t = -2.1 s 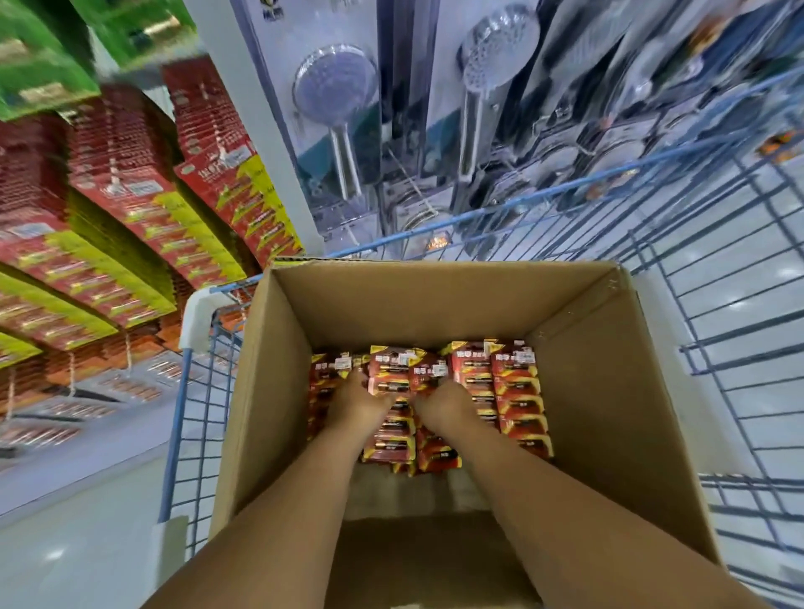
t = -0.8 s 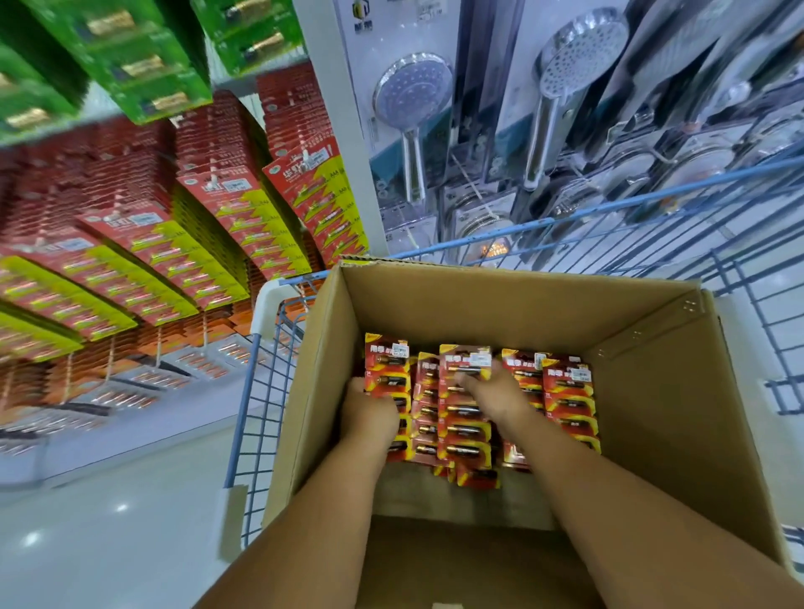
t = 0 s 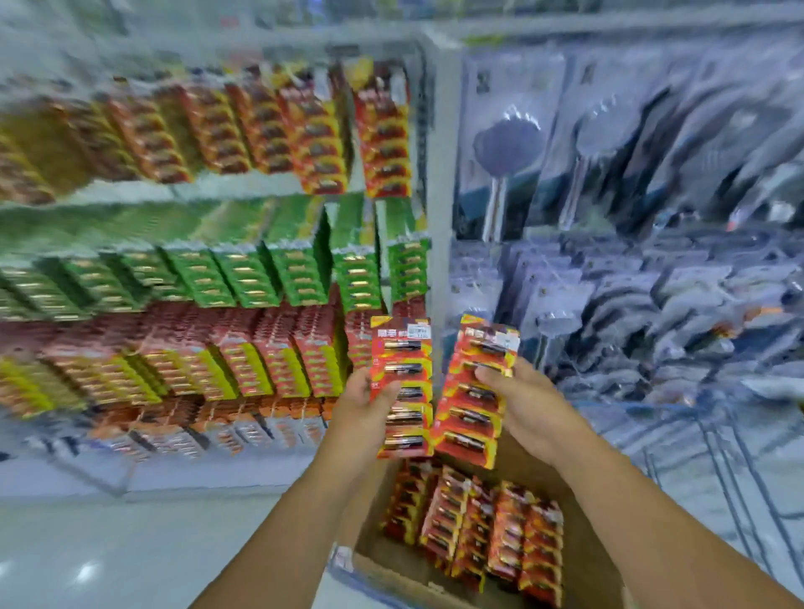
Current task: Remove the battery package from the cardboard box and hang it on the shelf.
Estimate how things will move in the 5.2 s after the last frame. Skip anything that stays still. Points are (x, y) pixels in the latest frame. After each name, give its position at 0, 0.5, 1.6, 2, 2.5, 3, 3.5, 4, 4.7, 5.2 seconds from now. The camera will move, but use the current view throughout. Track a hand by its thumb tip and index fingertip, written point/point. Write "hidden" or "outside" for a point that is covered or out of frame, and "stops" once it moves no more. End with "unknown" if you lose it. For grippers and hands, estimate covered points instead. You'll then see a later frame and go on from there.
red and yellow battery pack: (402, 387) (33, 334) outside outside outside outside outside stops
red and yellow battery pack: (476, 390) (229, 303) outside outside outside outside (3, 164) stops
left hand: (397, 375)/(391, 364) (3, 331)/(14, 313) outside outside outside outside outside outside (137, 304)/(151, 297) (369, 423)/(368, 406)
right hand: (471, 367)/(465, 353) (198, 284)/(201, 264) outside outside outside outside outside/(8, 150) outside/(8, 160) (209, 367)/(240, 372) (455, 510)/(477, 508)

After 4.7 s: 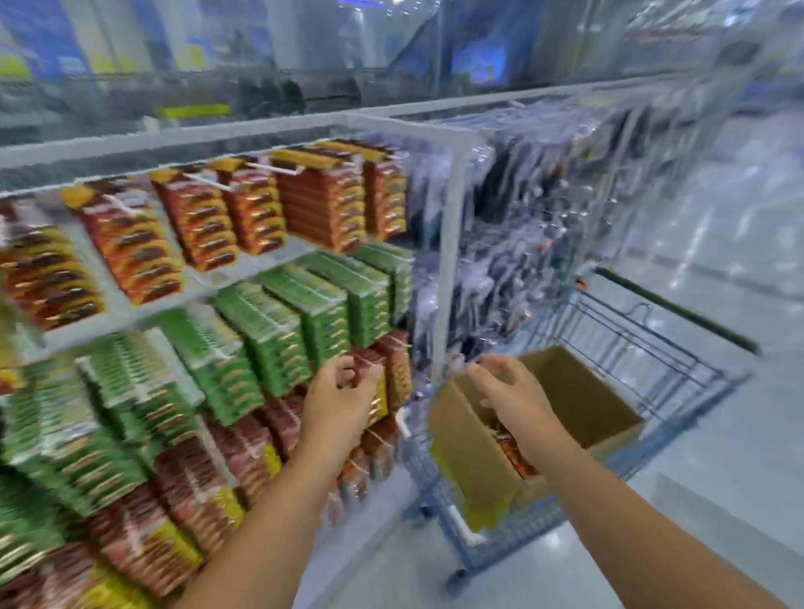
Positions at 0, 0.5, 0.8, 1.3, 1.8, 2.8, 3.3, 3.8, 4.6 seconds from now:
red and yellow battery pack: hidden (494, 458) (494, 458) (494, 458) (495, 458) (500, 399) (519, 314) (454, 378) outside
red and yellow battery pack: hidden (519, 457) (519, 457) (519, 457) (518, 456) (531, 392) (549, 293) (482, 311) (42, 404)
left hand: (379, 362)/(358, 362) (527, 362)/(503, 363) (520, 365)/(500, 368) (511, 407)/(493, 416) (505, 447)/(488, 448) (505, 389)/(498, 383) (529, 300)/(509, 302) (469, 363)/(438, 369) outside
right hand: (469, 366)/(476, 363) (595, 368)/(594, 366) (575, 364)/(575, 365) (540, 419)/(543, 426) (518, 448)/(532, 462) (539, 393)/(531, 386) (559, 280)/(542, 283) (518, 295)/(450, 297) (21, 390)/(10, 397)

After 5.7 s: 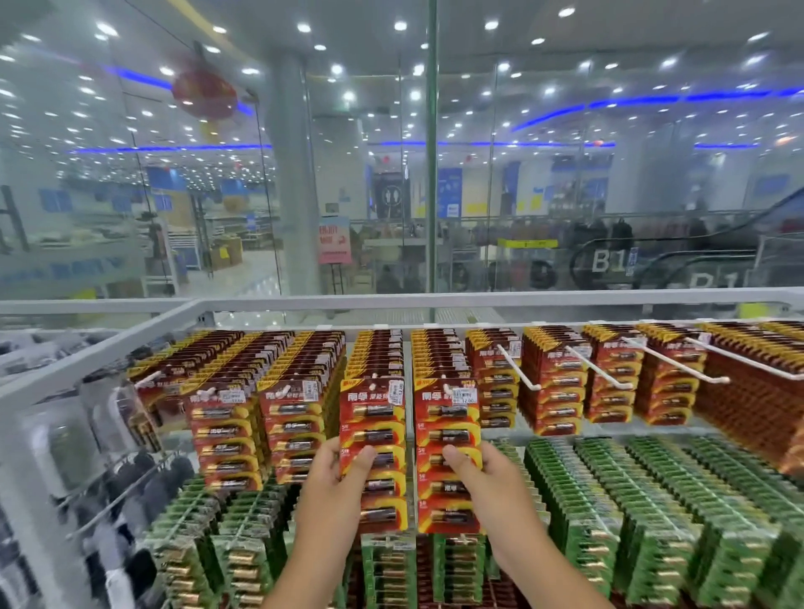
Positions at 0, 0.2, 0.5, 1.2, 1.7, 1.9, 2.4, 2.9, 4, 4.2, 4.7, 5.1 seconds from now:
red and yellow battery pack: (373, 455) (372, 441) (377, 428) (371, 435) stops
red and yellow battery pack: (447, 457) (444, 441) (446, 434) (439, 434) stops
left hand: (373, 435)/(355, 430) (376, 428)/(351, 418) (381, 433)/(356, 426) (482, 560)/(455, 532) outside outside outside outside outside outside outside outside
right hand: (447, 435)/(443, 438) (450, 420)/(465, 410) (450, 427)/(463, 422) (588, 572)/(601, 546) outside unknown

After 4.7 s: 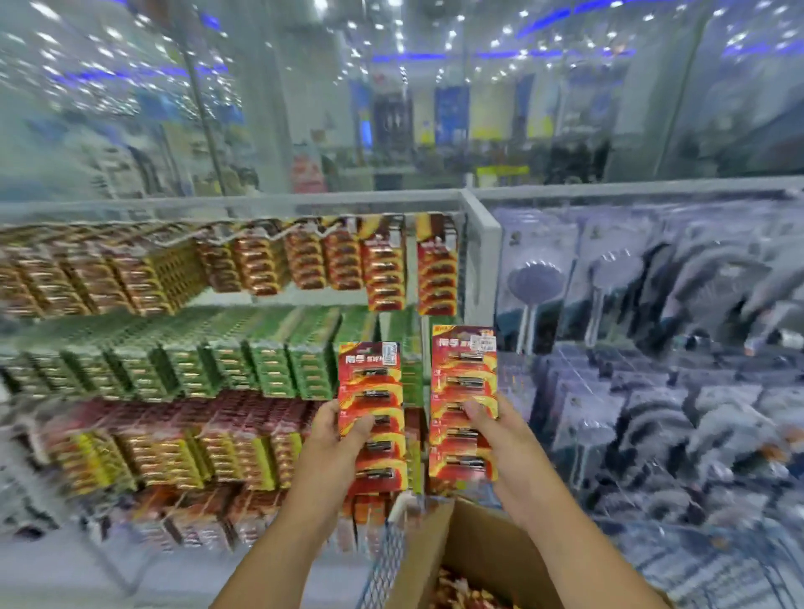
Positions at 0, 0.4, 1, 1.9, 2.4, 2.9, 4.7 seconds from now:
red and yellow battery pack: (372, 417) (289, 326) (264, 279) (300, 260) (307, 259) stops
red and yellow battery pack: (462, 402) (368, 321) (315, 275) (338, 262) (342, 258) (345, 252) (345, 252)
left hand: (370, 412)/(363, 402) (287, 318)/(286, 313) (246, 261)/(257, 266) (296, 261)/(292, 260) (300, 279)/(292, 281) (306, 304)/(301, 304) outside
right hand: (466, 399)/(459, 389) (364, 316)/(365, 312) (316, 266)/(314, 267) (335, 260)/(338, 265) (331, 268)/(355, 274) (334, 308)/(360, 310) outside

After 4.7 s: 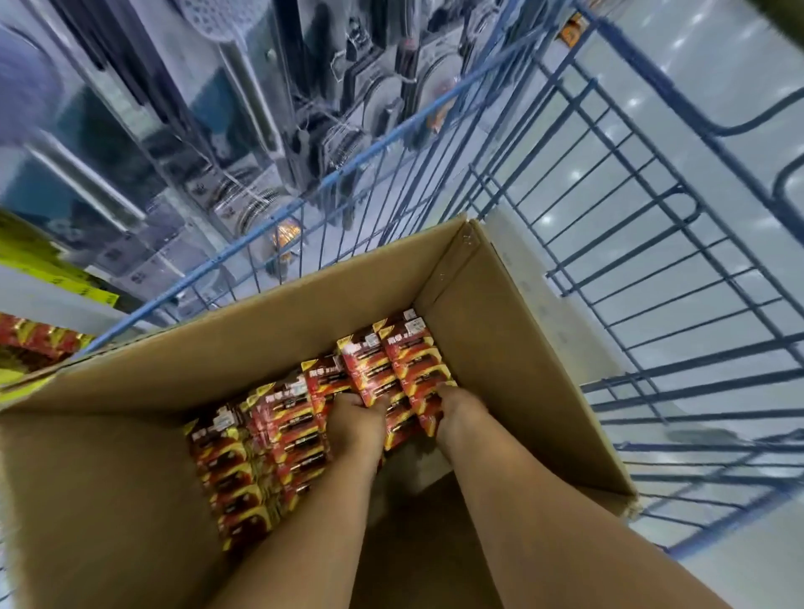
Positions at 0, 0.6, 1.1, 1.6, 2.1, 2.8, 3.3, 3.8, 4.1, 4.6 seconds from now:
red and yellow battery pack: (378, 389) (360, 405) (187, 410) hidden hidden hidden hidden hidden hidden hidden
red and yellow battery pack: (421, 374) (419, 383) (60, 494) hidden hidden hidden hidden hidden hidden hidden
left hand: (386, 396)/(369, 402) (345, 410)/(344, 412) outside unknown
right hand: (427, 385)/(429, 396) (427, 392)/(429, 390) (153, 502)/(185, 404) unknown

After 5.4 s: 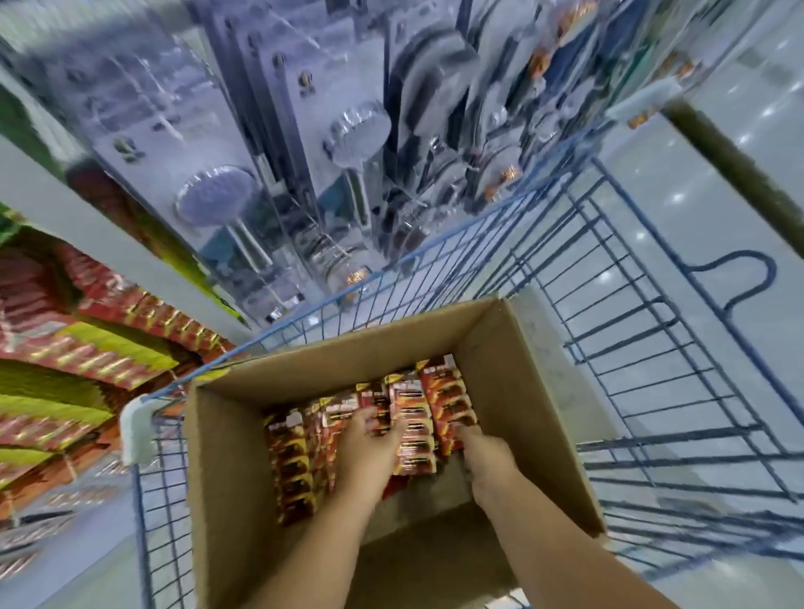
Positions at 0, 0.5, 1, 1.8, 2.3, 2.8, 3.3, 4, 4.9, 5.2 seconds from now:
red and yellow battery pack: (412, 424) (412, 425) (353, 432) hidden hidden hidden hidden hidden hidden hidden
red and yellow battery pack: (450, 404) (449, 402) (418, 409) hidden hidden hidden hidden hidden hidden hidden
left hand: (404, 416)/(379, 408) (407, 431)/(403, 428) (341, 435)/(339, 422) unknown
right hand: (449, 427)/(454, 438) (453, 405)/(455, 420) (422, 429)/(427, 419) unknown

